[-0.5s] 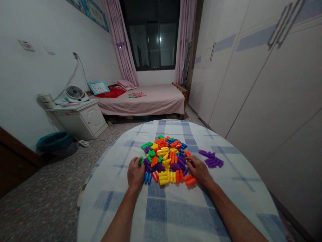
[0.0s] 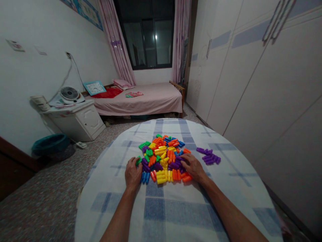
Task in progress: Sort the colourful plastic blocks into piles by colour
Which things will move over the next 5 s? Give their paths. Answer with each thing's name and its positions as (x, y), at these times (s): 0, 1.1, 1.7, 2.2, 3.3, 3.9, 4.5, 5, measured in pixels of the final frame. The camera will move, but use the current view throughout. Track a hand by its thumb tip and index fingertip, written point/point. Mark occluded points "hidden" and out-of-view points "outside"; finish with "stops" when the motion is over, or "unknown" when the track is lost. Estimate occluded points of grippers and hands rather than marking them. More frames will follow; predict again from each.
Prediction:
small orange block: (187, 152) (187, 152) (187, 152) (187, 152) (193, 147) (192, 154) (202, 164) (184, 176)
purple block: (179, 160) (179, 160) (180, 162) (197, 154) (199, 150) stops
right hand: (182, 162)/(179, 158) (185, 160)/(183, 158) (182, 165)/(176, 158) (198, 157)/(194, 150) (194, 156)/(191, 148) (193, 157)/(190, 153) (205, 162)/(202, 164) (186, 185)/(184, 176)

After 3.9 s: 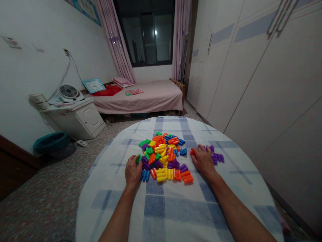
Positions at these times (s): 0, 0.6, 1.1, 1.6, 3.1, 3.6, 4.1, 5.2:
small orange block: (192, 152) (202, 162) (185, 174) (199, 150) (205, 138) stops
orange block: (187, 177) (187, 177) (187, 179) (201, 156) (199, 136) stops
purple block: (184, 168) (184, 168) (184, 168) (184, 168) (184, 168) (184, 168) (183, 171) (198, 158)
right hand: (193, 154)/(191, 151) (206, 160)/(203, 161) (187, 182)/(184, 173) (197, 155)/(193, 149) unknown

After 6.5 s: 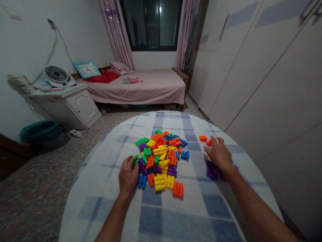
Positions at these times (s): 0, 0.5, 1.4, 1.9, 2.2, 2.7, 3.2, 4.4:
small orange block: (209, 143) (204, 139) (195, 133) stops
orange block: (203, 138) (193, 133) (190, 132) stops
blue block: (185, 155) (185, 155) (183, 146) (188, 147) (193, 146) (205, 146) stops
blue block: (184, 143) (184, 143) (184, 143) (184, 143) (184, 143) (184, 143) (179, 139) (187, 142)
right hand: (206, 146)/(211, 138) (195, 136)/(195, 131) (180, 149)/(182, 138) (186, 148)/(188, 144) (194, 149)/(192, 142) (188, 141)/(183, 133) (179, 144)/(176, 141) (189, 145)/(188, 141)

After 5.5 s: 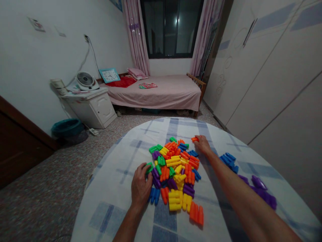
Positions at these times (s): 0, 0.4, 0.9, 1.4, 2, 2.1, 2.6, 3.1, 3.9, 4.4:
small green block: (187, 145) (187, 145) (188, 143) (171, 138) (164, 141) (164, 141) (164, 141) (164, 141) hidden hidden
green block: (173, 140) (173, 140) (173, 140) (173, 140) (173, 140) (173, 140) (173, 140) (173, 140) (161, 141) (159, 147)
green block: (155, 149) (155, 149) (155, 149) (155, 149) (155, 149) (155, 149) (155, 149) (155, 149) (149, 150) (145, 151)
green block: hidden hidden hidden hidden (157, 142) (157, 142) (157, 142) (157, 142) (153, 149) (151, 154)
left hand: (149, 172)/(151, 166) (149, 172)/(151, 166) (149, 172)/(151, 166) (149, 173)/(151, 166) (149, 173)/(152, 166) (149, 172)/(152, 166) (148, 172)/(150, 166) (155, 173)/(156, 164) (160, 142)/(163, 140) (146, 150)/(145, 149)
right hand: (195, 141)/(195, 136) (191, 147)/(188, 142) (189, 142)/(187, 142) (171, 137)/(170, 137) (167, 144)/(166, 142) (167, 149)/(166, 146) (190, 152)/(187, 147) (204, 169)/(201, 163) stops

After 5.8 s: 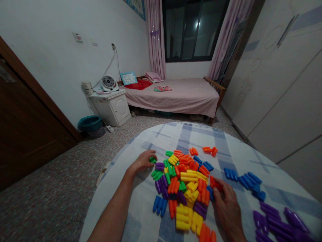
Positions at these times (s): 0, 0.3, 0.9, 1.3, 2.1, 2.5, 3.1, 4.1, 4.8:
green block: (170, 153) (170, 153) (168, 157) (166, 150) (163, 147) (158, 144) stops
green block: (153, 160) (150, 159) (144, 156) (144, 156) (144, 156) (144, 156) hidden hidden (147, 154)
green block: hidden hidden (166, 163) (162, 155) (154, 150) (151, 147) (153, 148) hidden (153, 149)
purple block: (159, 166) (159, 166) hidden hidden hidden hidden (152, 161) (167, 162) (167, 162)
left hand: (151, 165)/(157, 162) (153, 153)/(156, 150) (168, 167)/(171, 156) (162, 158)/(165, 150) (164, 156)/(165, 157) (164, 156)/(165, 151) (152, 162)/(155, 154) (160, 155)/(162, 151) (148, 162)/(146, 149)

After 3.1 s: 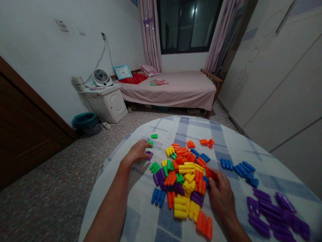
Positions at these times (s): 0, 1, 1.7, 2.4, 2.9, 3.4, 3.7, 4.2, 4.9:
purple block: (149, 155) (165, 156) (165, 156) hidden hidden hidden hidden hidden hidden
orange block: hidden (176, 147) (176, 147) (176, 147) (176, 146) (178, 141) (184, 141) (191, 139) (192, 138)
orange block: hidden hidden hidden hidden hidden (184, 149) (185, 147) (194, 144) (195, 144)
orange block: (191, 144) (191, 144) (191, 144) (191, 144) (191, 144) (191, 144) (191, 144) (198, 141) (200, 140)
left hand: (149, 156)/(152, 149) (157, 149)/(159, 146) (145, 156)/(143, 144) (174, 155)/(177, 150) (176, 155)/(176, 157) (177, 155)/(179, 141) (183, 151)/(184, 141) (190, 147)/(191, 139) (190, 160)/(194, 154)

